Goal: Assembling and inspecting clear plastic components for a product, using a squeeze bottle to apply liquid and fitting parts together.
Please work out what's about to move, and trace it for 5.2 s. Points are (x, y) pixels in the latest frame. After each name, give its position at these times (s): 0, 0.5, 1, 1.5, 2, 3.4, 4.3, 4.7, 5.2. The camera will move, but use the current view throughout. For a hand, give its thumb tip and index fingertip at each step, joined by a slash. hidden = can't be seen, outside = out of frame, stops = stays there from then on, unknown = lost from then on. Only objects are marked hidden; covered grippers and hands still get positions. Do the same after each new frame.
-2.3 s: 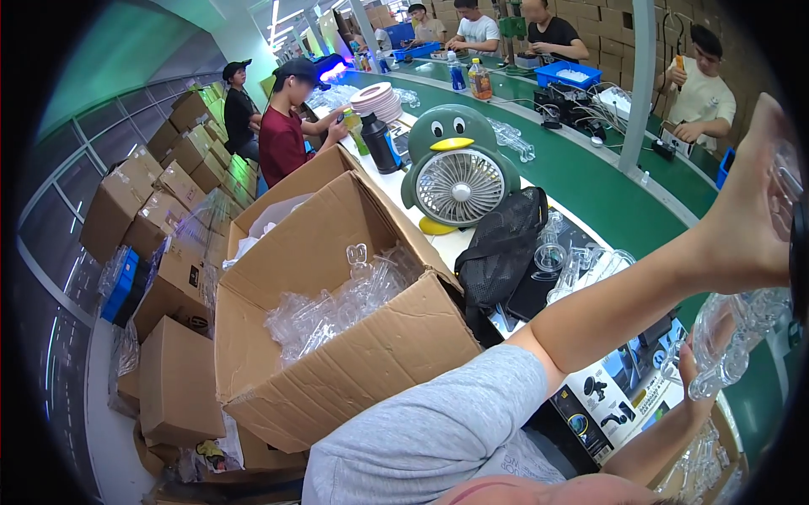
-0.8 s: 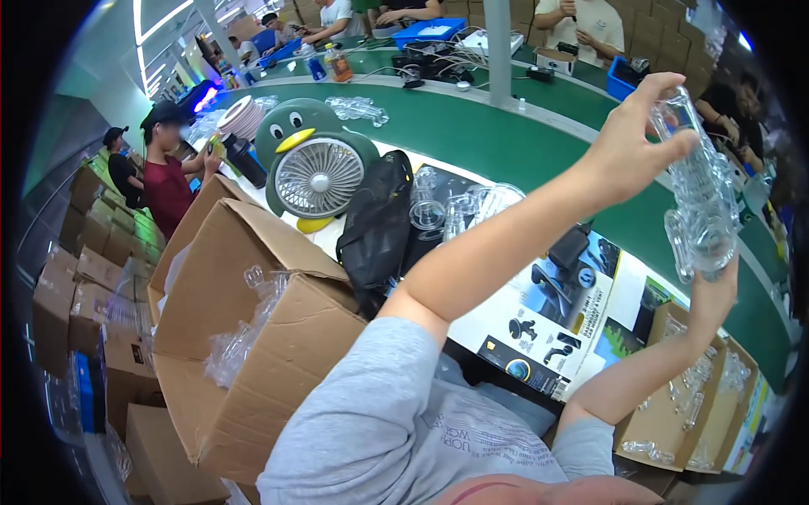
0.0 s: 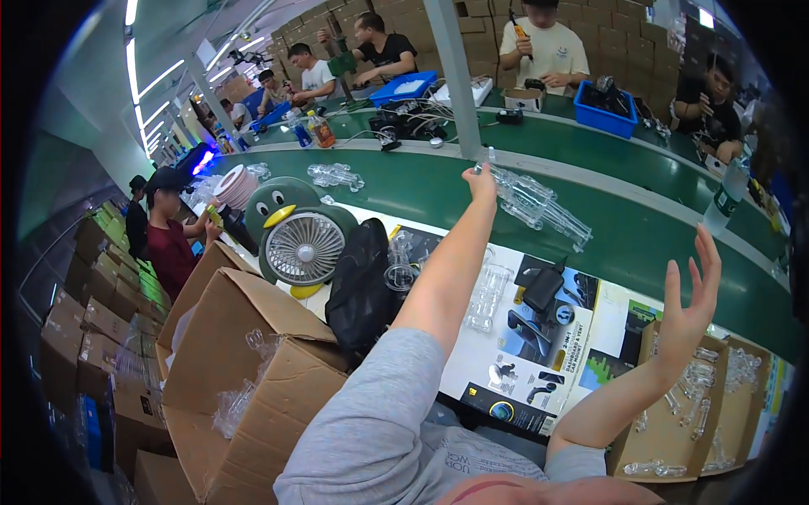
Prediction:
clear plastic toy gun assembly: (533, 202) (505, 211) (494, 203) (471, 188) stops
bunch of crumpled clear plastic bags: hidden hidden hidden hidden hidden hidden (221, 381) (219, 335) (230, 342)
left hand: (479, 159)/(467, 165) (465, 172)/(461, 177) (446, 180)/(443, 185) (426, 173)/(416, 173) (473, 162)/(459, 140) (239, 392)/(235, 385) (206, 369)/(204, 372) (171, 324)/(175, 333) (242, 408)/(245, 406)
right hand: (677, 262)/(699, 224) (675, 268)/(699, 229) (664, 270)/(686, 231) (594, 363)/(603, 377) (581, 460)/(583, 476) (529, 339)/(505, 329) (486, 322)/(469, 311) stops

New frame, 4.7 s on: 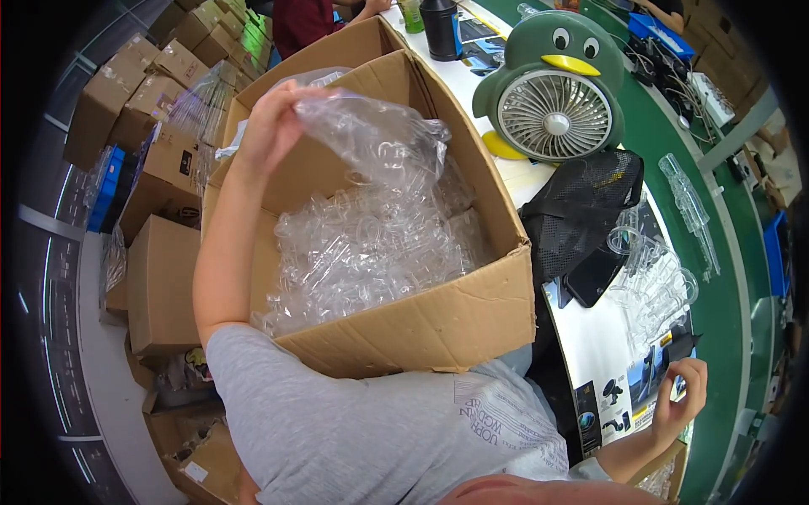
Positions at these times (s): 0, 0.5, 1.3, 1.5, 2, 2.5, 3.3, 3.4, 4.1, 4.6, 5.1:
bunch of crumpled clear plastic bags: (375, 136) (379, 151) (384, 169) (385, 173) (388, 190) (406, 192) (306, 219) (336, 199) hidden hidden (387, 241)
left hand: (302, 86)/(301, 100) (311, 211)/(316, 208) (399, 200)/(418, 188) (365, 150)/(367, 127) (405, 159)/(402, 152) (434, 151)/(428, 151) (316, 165)/(321, 160) (334, 160)/(341, 150) (366, 111)/(371, 109) (482, 116)/(492, 109) (393, 211)/(397, 201)
right hand: (671, 379)/(676, 368) (667, 371)/(669, 361) (665, 374)/(671, 363) (664, 374)/(669, 363) (656, 371)/(662, 360) (660, 377)/(666, 369) (656, 380)/(664, 368) (658, 382)/(666, 371) (645, 347)/(648, 347) (642, 382)/(654, 375) (592, 366)/(608, 343)

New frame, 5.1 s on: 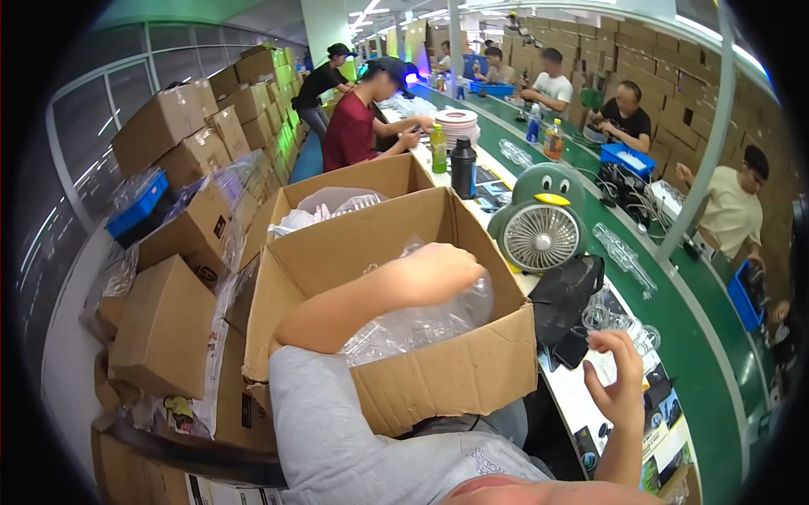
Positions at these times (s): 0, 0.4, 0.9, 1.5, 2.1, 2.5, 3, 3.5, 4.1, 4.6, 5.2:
bunch of crumpled clear plastic bags: (449, 303) (502, 292) (509, 336) (590, 327) (644, 334) (657, 336) (653, 335) (657, 343) (655, 343) (657, 334) (652, 337)
left hand: (456, 283)/(460, 277) (537, 335)/(539, 327) (477, 249)/(473, 248) (332, 315)/(322, 306) (350, 321)/(349, 314) (352, 319)/(350, 325) (340, 336)/(339, 339) (356, 296)/(353, 296) (403, 299)/(403, 298) (423, 299)/(432, 291) (423, 296)/(421, 293)
right hand: (591, 366)/(597, 335) (491, 353)/(517, 272) (502, 355)/(502, 337) (580, 332)/(583, 326) (661, 344)/(662, 336) (687, 351)/(679, 330) (677, 348)/(679, 330) (679, 358)/(685, 333) (673, 353)/(677, 328) (672, 349)/(669, 342) (668, 345)/(666, 344)

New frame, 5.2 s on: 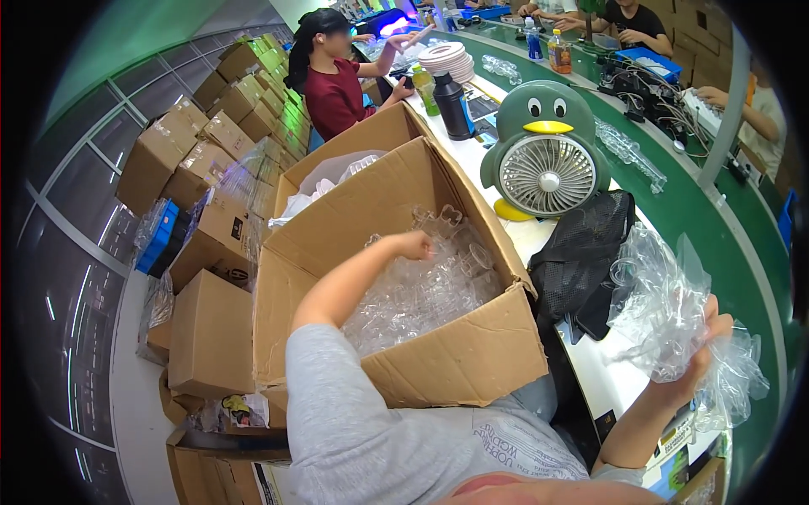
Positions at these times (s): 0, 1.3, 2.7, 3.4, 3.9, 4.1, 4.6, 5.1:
bunch of crumpled clear plastic bags: (679, 328) (692, 335) (690, 329) (699, 332) stops
clear plastic bag: hidden hidden hidden (432, 228) (444, 251) (435, 255) (431, 218) (408, 236)
left hand: (431, 258)/(429, 255) (444, 250)/(448, 249) (419, 268)/(416, 261) (423, 181)/(424, 191) (466, 227)/(473, 211) (449, 236)/(453, 226) (428, 204)/(418, 207) (454, 244)/(453, 236)
right hand: (698, 348)/(698, 339) (714, 351)/(710, 340) (710, 355)/(705, 336) (716, 349)/(713, 337) (706, 344)/(706, 335) (711, 346)/(709, 336) (714, 346)/(710, 336) (703, 351)/(706, 338)

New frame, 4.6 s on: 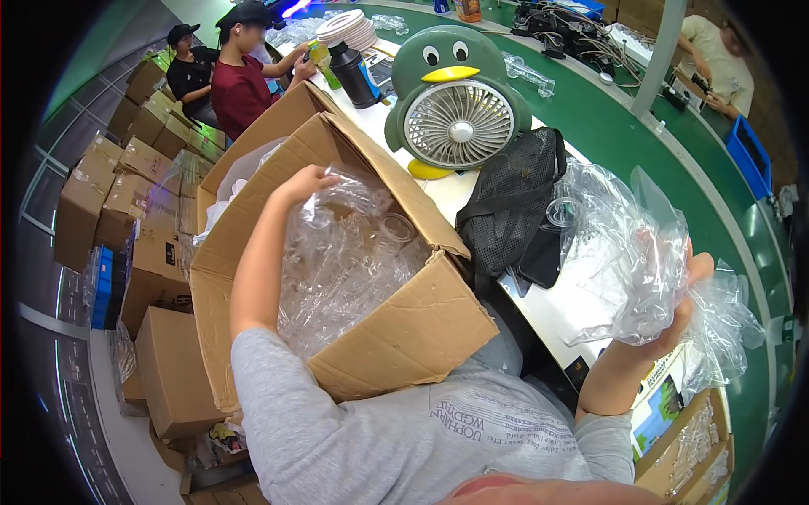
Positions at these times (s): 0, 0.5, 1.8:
bunch of crumpled clear plastic bags: (657, 278) (655, 278) (585, 301)
clear plastic bag: (346, 196) (325, 220) (460, 121)
left hand: (340, 182)/(332, 188) (374, 218)/(372, 209) (539, 225)/(522, 217)
right hand: (684, 293)/(676, 279) (670, 297)/(671, 279) (558, 312)/(616, 241)

